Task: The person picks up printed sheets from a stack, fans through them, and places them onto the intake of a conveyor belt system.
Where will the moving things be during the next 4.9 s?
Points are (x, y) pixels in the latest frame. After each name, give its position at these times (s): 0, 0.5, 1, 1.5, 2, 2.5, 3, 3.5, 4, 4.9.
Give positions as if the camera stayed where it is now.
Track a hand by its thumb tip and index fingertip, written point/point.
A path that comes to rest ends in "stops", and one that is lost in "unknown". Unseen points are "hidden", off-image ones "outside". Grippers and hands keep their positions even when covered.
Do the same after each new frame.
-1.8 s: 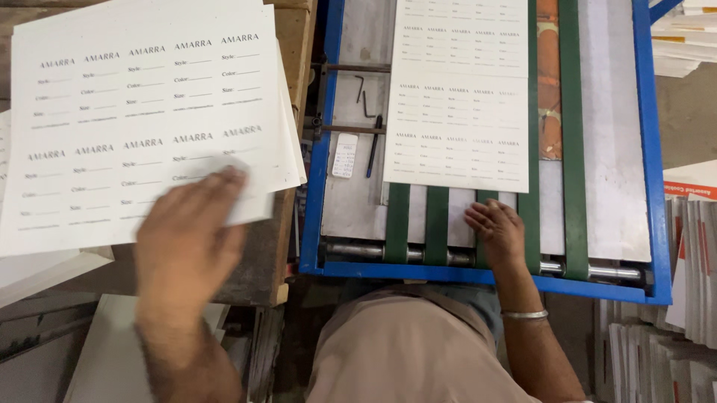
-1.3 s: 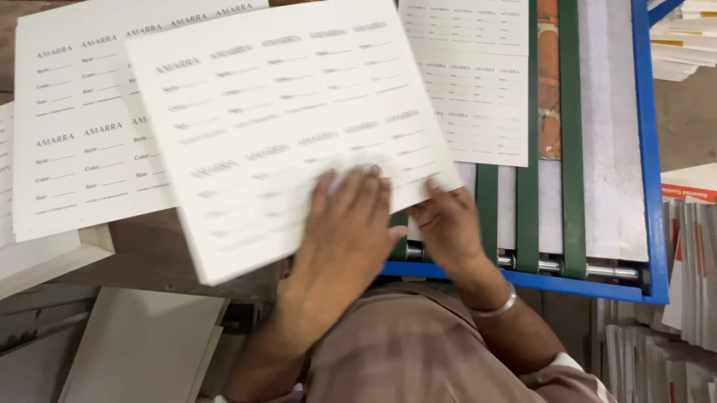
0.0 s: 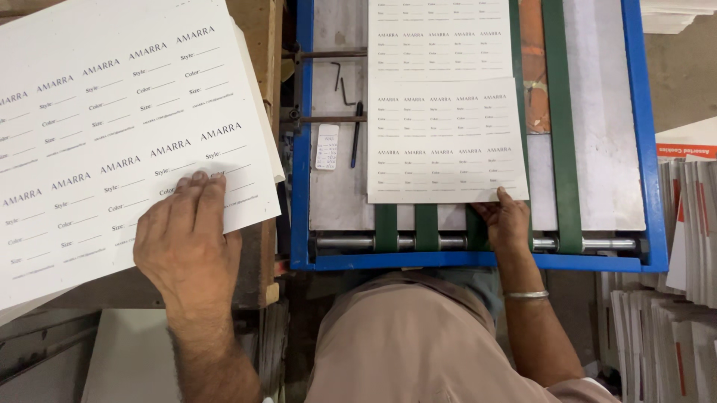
printed white label sheet: (446, 140) (415, 51) (415, 51) (415, 51) (415, 51) (415, 51) (415, 51) hidden hidden hidden
printed white label sheet: (112, 162) (106, 169) (252, 172) (455, 126) (443, 166) (437, 140) (426, 117) stops
printed white label sheet: hidden hidden (84, 151) (93, 144) (122, 152) (112, 157) (107, 158) (158, 216) (431, 128) (437, 137)
printed white label sheet: hidden hidden hidden hidden hidden hidden hidden (34, 170) (87, 160) (113, 146)
left hand: (215, 207)/(213, 183) (212, 223)/(208, 196) (380, 238)/(365, 189) (217, 198)/(211, 161) (222, 190)/(216, 176) (224, 198)/(218, 181) (225, 218)/(212, 181) (365, 219)/(356, 179) (208, 187)/(194, 168) (210, 190)/(210, 181)
right hand: (502, 187)/(494, 184) (488, 191)/(483, 187) (394, 201)/(376, 173) (515, 169)/(517, 165) (500, 217)/(498, 210) (494, 186)/(483, 189) (489, 181)/(482, 179) (407, 202)/(386, 190) (512, 161)/(507, 155) (499, 185)/(490, 185)

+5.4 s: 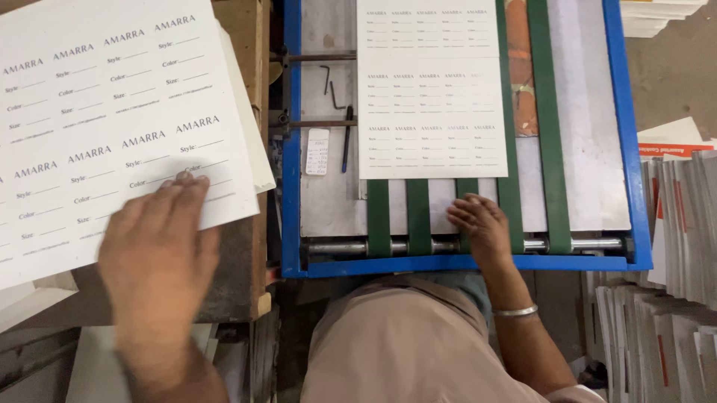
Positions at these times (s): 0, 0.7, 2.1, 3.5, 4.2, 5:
printed white label sheet: (95, 151) (347, 155) (437, 133) (414, 32) stops
printed white label sheet: hidden (98, 123) (101, 139) (230, 145) (437, 160) (429, 105)
printed white label sheet: hidden hidden hidden (49, 150) (104, 146) (109, 143)
left hand: (209, 224)/(193, 188) outside/(364, 363) (205, 196)/(198, 187) (372, 237)/(355, 194) (222, 188)/(218, 178) (219, 190)/(217, 182)
right hand: (473, 197)/(466, 193) (468, 184)/(468, 186) (499, 178)/(496, 175) (409, 178)/(392, 175) (495, 211)/(491, 207) (482, 164)/(472, 163)

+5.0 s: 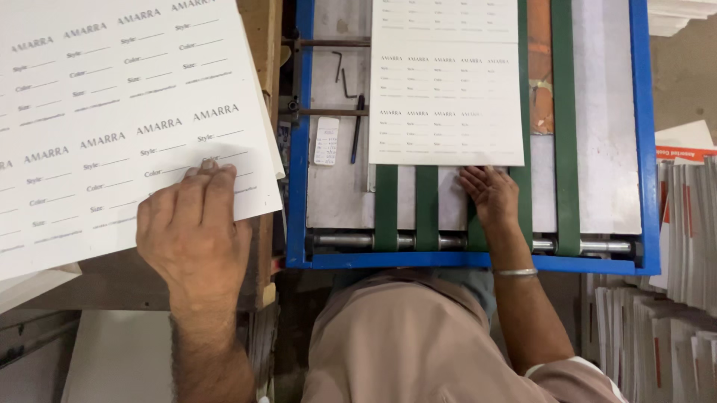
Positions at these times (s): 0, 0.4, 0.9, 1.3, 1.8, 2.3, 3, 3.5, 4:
printed white label sheet: (446, 105) (448, 71) (448, 71) (448, 71) (448, 71) (448, 71) hidden hidden hidden
printed white label sheet: (112, 134) (113, 139) (120, 127) (224, 140) (412, 95) (459, 151) (450, 93) (445, 54) (438, 25)
printed white label sheet: hidden hidden hidden hidden hidden (462, 167) (464, 150) (470, 140) (455, 124)
left hand: (224, 185)/(223, 177) (236, 219)/(212, 180) (225, 215)/(200, 173) (330, 222)/(326, 175) (407, 248)/(403, 209) (442, 214)/(442, 206) (445, 195)/(446, 194) (446, 204)/(447, 199) (429, 202)/(431, 193)
right hand: (490, 164)/(480, 162) (486, 155)/(478, 154) (375, 215)/(353, 192) (358, 220)/(335, 189) (489, 165)/(483, 163) (511, 207)/(504, 206) (486, 164)/(482, 161) (480, 101)/(471, 103) (480, 62)/(470, 65)

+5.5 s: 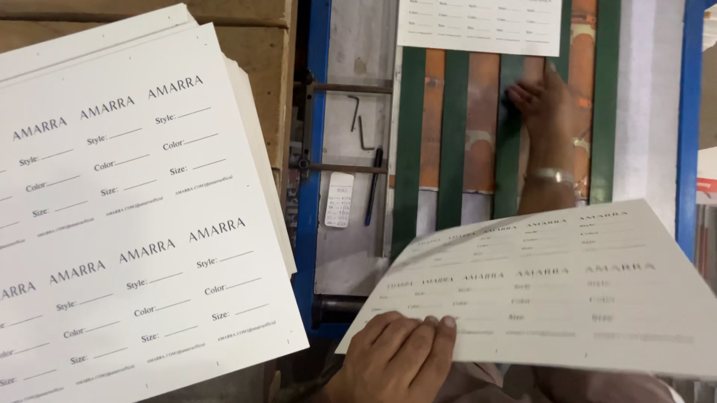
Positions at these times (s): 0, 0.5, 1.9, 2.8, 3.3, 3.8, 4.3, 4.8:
printed white label sheet: (527, 285) (541, 207) (528, 53) (528, 53) hidden hidden hidden hidden
printed white label sheet: (112, 224) (112, 224) (106, 248) (520, 139) (509, 88) (607, 147) stops
printed white label sheet: hidden hidden hidden (44, 367) (59, 397) outside (571, 212) (522, 167)
printed white label sheet: hidden hidden hidden hidden hidden hidden (63, 396) (84, 390)
left hand: (449, 337)/(450, 322) (523, 284)/(520, 280) outside/(180, 330) outside/(103, 392) (203, 345)/(180, 325) (289, 356)/(264, 319) (305, 402)/(239, 353) (247, 396)/(239, 377)
right hand: (554, 64)/(538, 76) (601, 317)/(580, 288) (513, 237)/(483, 214) (558, 198)/(555, 190) (540, 141)/(528, 139) (517, 241)/(489, 223) (572, 226)/(572, 214) (540, 191)/(531, 183)

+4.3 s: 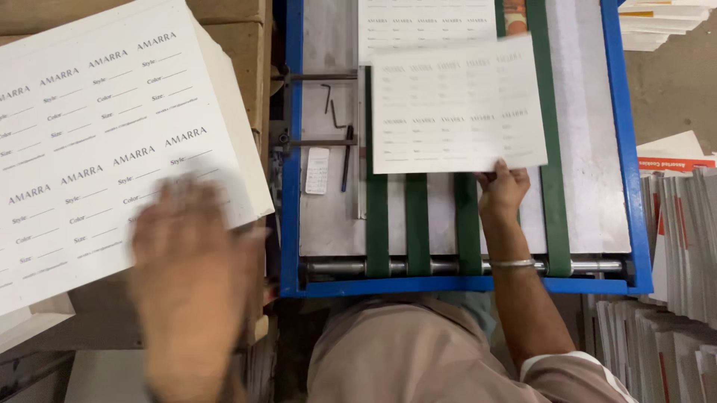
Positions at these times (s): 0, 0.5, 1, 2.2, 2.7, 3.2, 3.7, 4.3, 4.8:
printed white label sheet: (457, 106) (435, 95) (423, 84) (423, 84) hidden hidden hidden hidden hidden
printed white label sheet: (101, 157) (111, 178) (106, 178) (433, 150) (425, 162) (425, 162) (425, 162) (425, 162) hidden
printed white label sheet: hidden hidden hidden (113, 185) (107, 197) (235, 254) (427, 233) (435, 183) (409, 108)
printed white label sheet: hidden hidden hidden hidden hidden (45, 222) (89, 205) (106, 204) (102, 204)
left hand: (259, 225)/(211, 186) (222, 236)/(214, 215) (220, 242)/(209, 190) (226, 228)/(223, 220) (207, 257)/(190, 225) (371, 299)/(345, 250) (203, 232)/(197, 214) (193, 233)/(194, 217) (195, 238)/(193, 222)
right hand: (501, 156)/(500, 147) (479, 138)/(473, 134) (439, 185)/(427, 174) (496, 170)/(490, 168) (477, 199)/(471, 194) (418, 215)/(408, 195) (510, 219)/(508, 215) (486, 188)/(477, 184) (491, 191)/(481, 191)

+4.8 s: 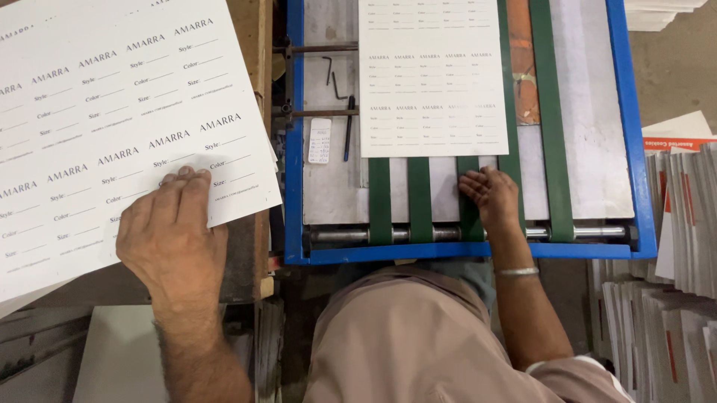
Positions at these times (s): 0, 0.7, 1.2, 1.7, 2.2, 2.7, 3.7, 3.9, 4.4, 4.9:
printed white label sheet: (112, 151) (266, 132) (441, 158) (436, 136) (422, 110) (379, 96) (379, 96) (379, 96) (379, 96) hidden
printed white label sheet: hidden (83, 133) (106, 126) (119, 147) (119, 157) (84, 161) (446, 149) (440, 146) (436, 118) (417, 107)
printed white label sheet: hidden hidden hidden hidden hidden hidden (106, 156) (115, 146) (117, 156) (198, 145)
left hand: (202, 197)/(200, 178) (338, 235)/(306, 186) (200, 178)/(192, 163) (216, 198)/(205, 178) (213, 199)/(210, 184) (189, 209)/(180, 171) (217, 184)/(214, 166) (217, 193)/(199, 170) (210, 214)/(202, 185) (305, 215)/(295, 171)
right hand: (491, 166)/(481, 167) (419, 164)/(415, 155) (503, 201)/(504, 194) (494, 179)/(491, 173) (489, 169)/(484, 166) (479, 160)/(473, 154) (503, 191)/(503, 187) (498, 195)/(495, 188) (491, 171)/(481, 172) (409, 204)/(389, 178)

